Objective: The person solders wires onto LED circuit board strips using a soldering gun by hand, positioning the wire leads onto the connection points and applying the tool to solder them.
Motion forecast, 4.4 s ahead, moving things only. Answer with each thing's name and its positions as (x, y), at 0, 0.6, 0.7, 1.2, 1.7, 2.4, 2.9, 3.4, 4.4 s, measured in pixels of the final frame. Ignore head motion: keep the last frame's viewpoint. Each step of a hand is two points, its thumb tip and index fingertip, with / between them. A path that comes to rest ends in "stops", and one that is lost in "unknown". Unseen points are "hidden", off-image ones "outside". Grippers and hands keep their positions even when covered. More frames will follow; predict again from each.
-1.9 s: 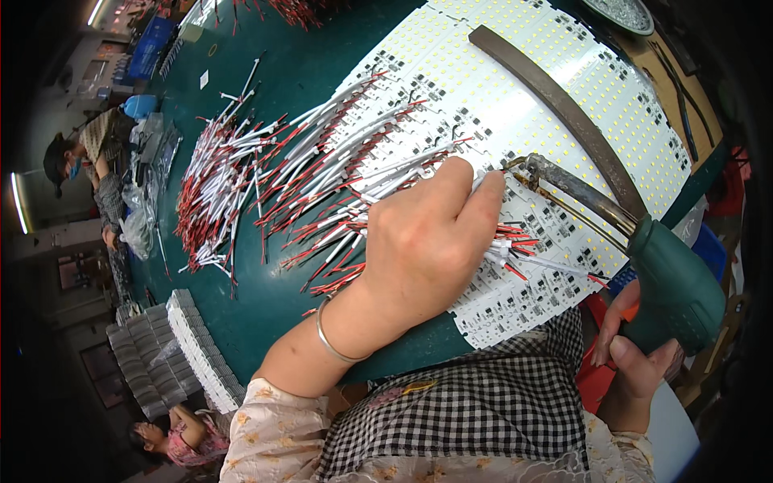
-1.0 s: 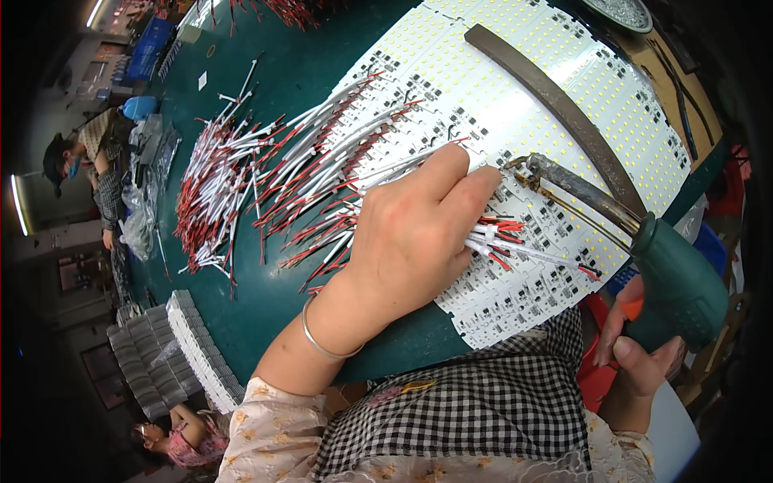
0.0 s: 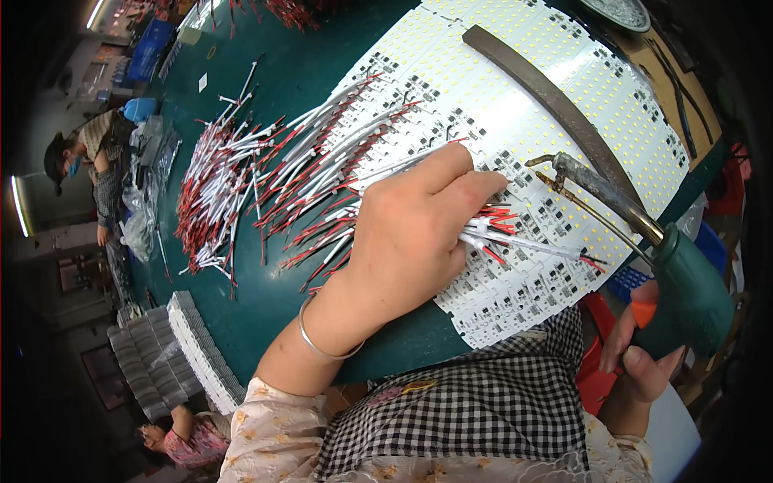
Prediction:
green soldering gun: (676, 258) (653, 278) (649, 282) (686, 263) (695, 264) (672, 288) (653, 310) (611, 332) (598, 328)
bundle of red and white wires: (457, 229) (457, 249) (456, 249) (461, 252) (260, 317) (347, 293) (362, 323) (380, 328) (381, 327)
left hand: (460, 218)/(495, 180) (468, 223)/(498, 186) (469, 225)/(498, 187) (475, 222)/(492, 194) (278, 285)/(246, 235) (378, 271)/(385, 240) (379, 298)/(394, 284) (411, 315)/(422, 294) (418, 317)/(424, 299)
right hand: (632, 347)/(641, 281) (613, 355)/(624, 314) (606, 355)/(622, 312) (641, 351)/(649, 281) (647, 360)/(660, 278) (622, 376)/(643, 295) (599, 395)/(622, 319) (572, 405)/(605, 332) (559, 397)/(587, 337)

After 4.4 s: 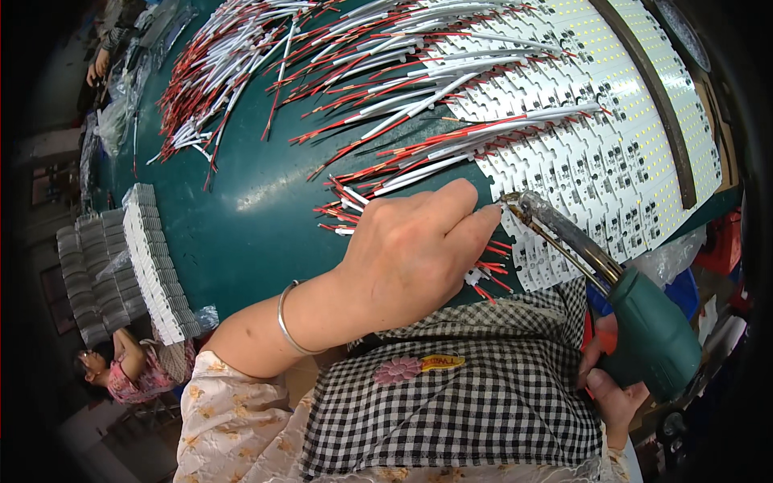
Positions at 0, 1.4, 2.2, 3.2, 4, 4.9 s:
green soldering gun: (635, 299) (634, 317) (643, 320) (709, 279) (692, 297) (665, 304)
bundle of red and white wires: (417, 244) (420, 236) (417, 238) (171, 200) (415, 237) (423, 229)
single white wire with red ends: (489, 209) (495, 218) hidden (418, 235) stops
left hand: (468, 240)/(486, 216) (451, 240)/(493, 220) (458, 243)/(494, 221) (142, 158)/(143, 120) (456, 243)/(498, 209) (460, 217)/(501, 195)
right hand: (591, 368)/(618, 310) (591, 381)/(613, 336) (596, 388)/(630, 332) (653, 369)/(675, 288) (638, 379)/(661, 303) (608, 377)/(626, 315)

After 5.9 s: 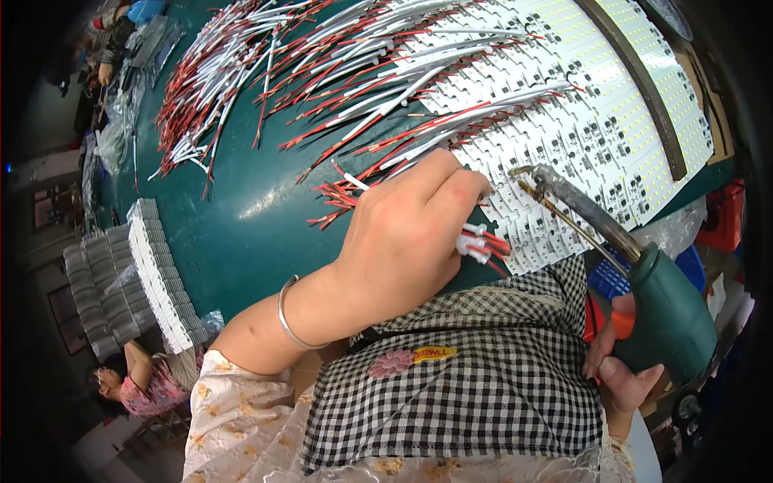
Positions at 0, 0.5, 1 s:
green soldering gun: (655, 278) (634, 232) (678, 228)
bundle of red and white wires: (417, 227) (471, 328) (482, 354)
left hand: (442, 220)/(480, 189) (510, 317)/(544, 291) (520, 358)/(560, 331)
right hand: (602, 355)/(618, 291) (552, 316)/(597, 235) (589, 298)/(627, 235)

